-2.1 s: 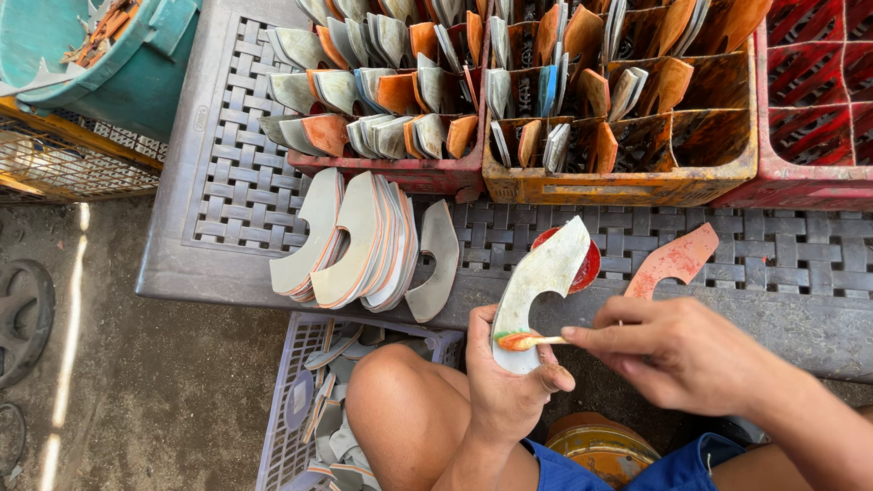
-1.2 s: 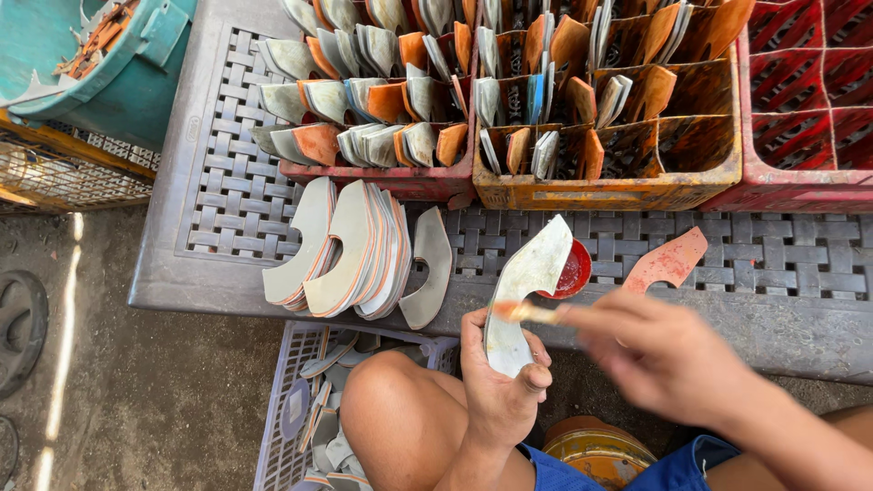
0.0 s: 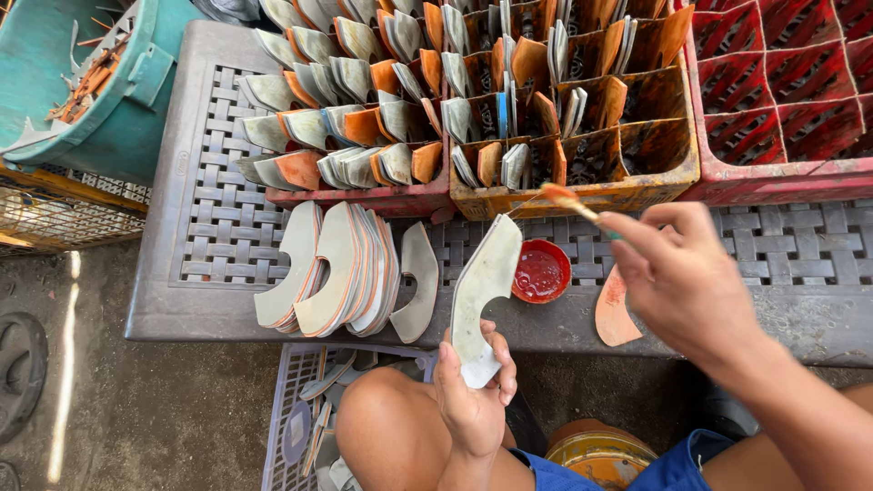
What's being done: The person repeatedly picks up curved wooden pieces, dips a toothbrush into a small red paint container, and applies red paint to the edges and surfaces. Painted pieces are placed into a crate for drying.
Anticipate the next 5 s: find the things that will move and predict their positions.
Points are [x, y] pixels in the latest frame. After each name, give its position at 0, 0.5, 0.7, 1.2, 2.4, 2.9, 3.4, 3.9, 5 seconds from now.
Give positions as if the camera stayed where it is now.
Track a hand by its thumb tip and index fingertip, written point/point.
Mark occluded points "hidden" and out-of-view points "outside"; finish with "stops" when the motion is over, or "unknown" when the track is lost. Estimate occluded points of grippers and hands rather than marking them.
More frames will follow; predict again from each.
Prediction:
green and white toothbrush: [593, 217] [624, 281] [628, 309] [643, 230] [611, 278] [580, 336] [591, 324] [568, 340] [607, 269]
small stack of pale grey curved pieces: [476, 291] [575, 303] [571, 297] [565, 311] [554, 306] [539, 300] [534, 297] [529, 294] [539, 284]
left hand: [441, 341]/[491, 325] [560, 362]/[531, 320] [556, 355]/[529, 316] [548, 367]/[525, 331] [555, 365]/[514, 330] [560, 372]/[502, 331] [511, 343]/[497, 327] [515, 338]/[492, 322] [581, 363]/[535, 281]
right hand: [615, 252]/[606, 219] [680, 318]/[640, 278] [679, 329]/[623, 301] [685, 264]/[666, 236] [657, 318]/[634, 290] [647, 361]/[605, 327] [632, 358]/[593, 323] [617, 369]/[574, 331] [559, 334]/[578, 260]

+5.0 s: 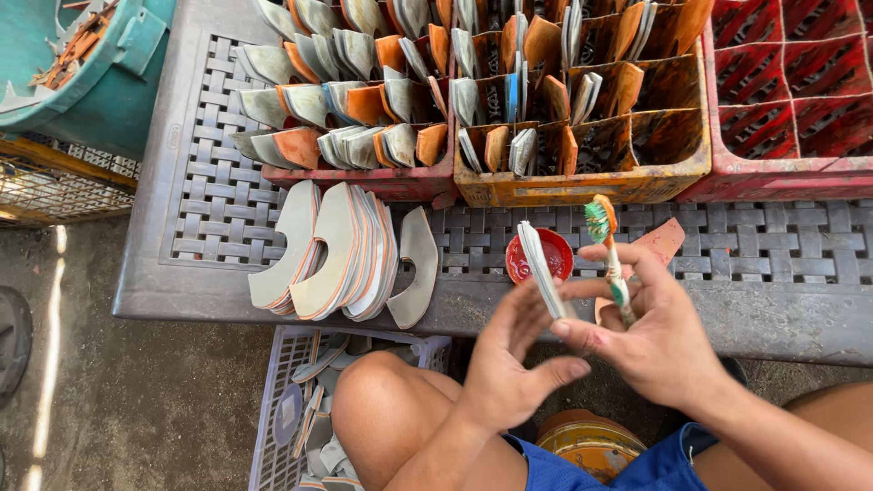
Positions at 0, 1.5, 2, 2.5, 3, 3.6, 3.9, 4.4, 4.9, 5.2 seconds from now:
green and white toothbrush: [612, 262] [583, 310] [578, 300] [602, 247] [574, 278] [648, 243] [609, 272] [616, 284] [640, 262] [624, 279]
small stack of pale grey curved pieces: [542, 276] [441, 284] [524, 334] [525, 335] [512, 329] [528, 295] [548, 306] [540, 300] [546, 301] [554, 316]
left hand: [582, 358]/[537, 272] [471, 312]/[461, 277] [517, 371]/[546, 332] [528, 390]/[549, 341] [529, 391]/[540, 340] [553, 360]/[538, 311] [518, 345]/[523, 305] [515, 341]/[516, 300] [517, 342]/[521, 302] [506, 340]/[529, 310]
right hand: [560, 328]/[582, 252] [608, 302]/[608, 331] [596, 320]/[574, 294] [610, 272]/[605, 235] [588, 306]/[580, 271] [663, 272]/[656, 236] [643, 299]/[626, 271] [646, 306]/[628, 284] [665, 279]/[659, 266] [653, 297]/[645, 278]

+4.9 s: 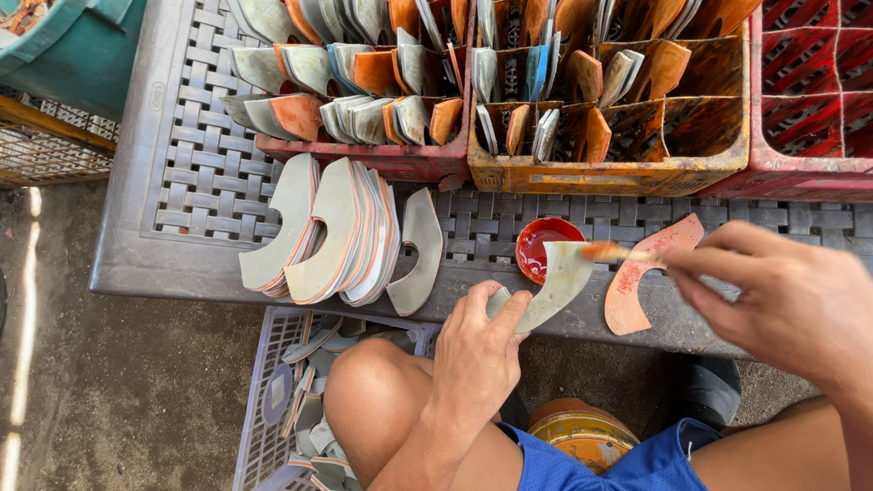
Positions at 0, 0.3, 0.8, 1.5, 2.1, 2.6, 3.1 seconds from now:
green and white toothbrush: [652, 258] [633, 275] [628, 271] [632, 248] [594, 283] [669, 193] [567, 456]
small stack of pale grey curved pieces: [551, 295] [559, 311] [556, 303] [543, 293] [536, 295] [551, 297] [534, 303]
left hand: [518, 336]/[525, 295] [508, 334]/[533, 304] [507, 331]/[526, 296] [507, 337]/[515, 293] [511, 336]/[514, 293] [511, 343]/[522, 300] [534, 346]/[546, 316]
right hand: [678, 277]/[671, 263] [663, 294]/[656, 274] [656, 296]/[643, 272] [653, 269]/[643, 243] [619, 304]/[604, 278] [663, 240]/[713, 159] [572, 411]/[525, 399]

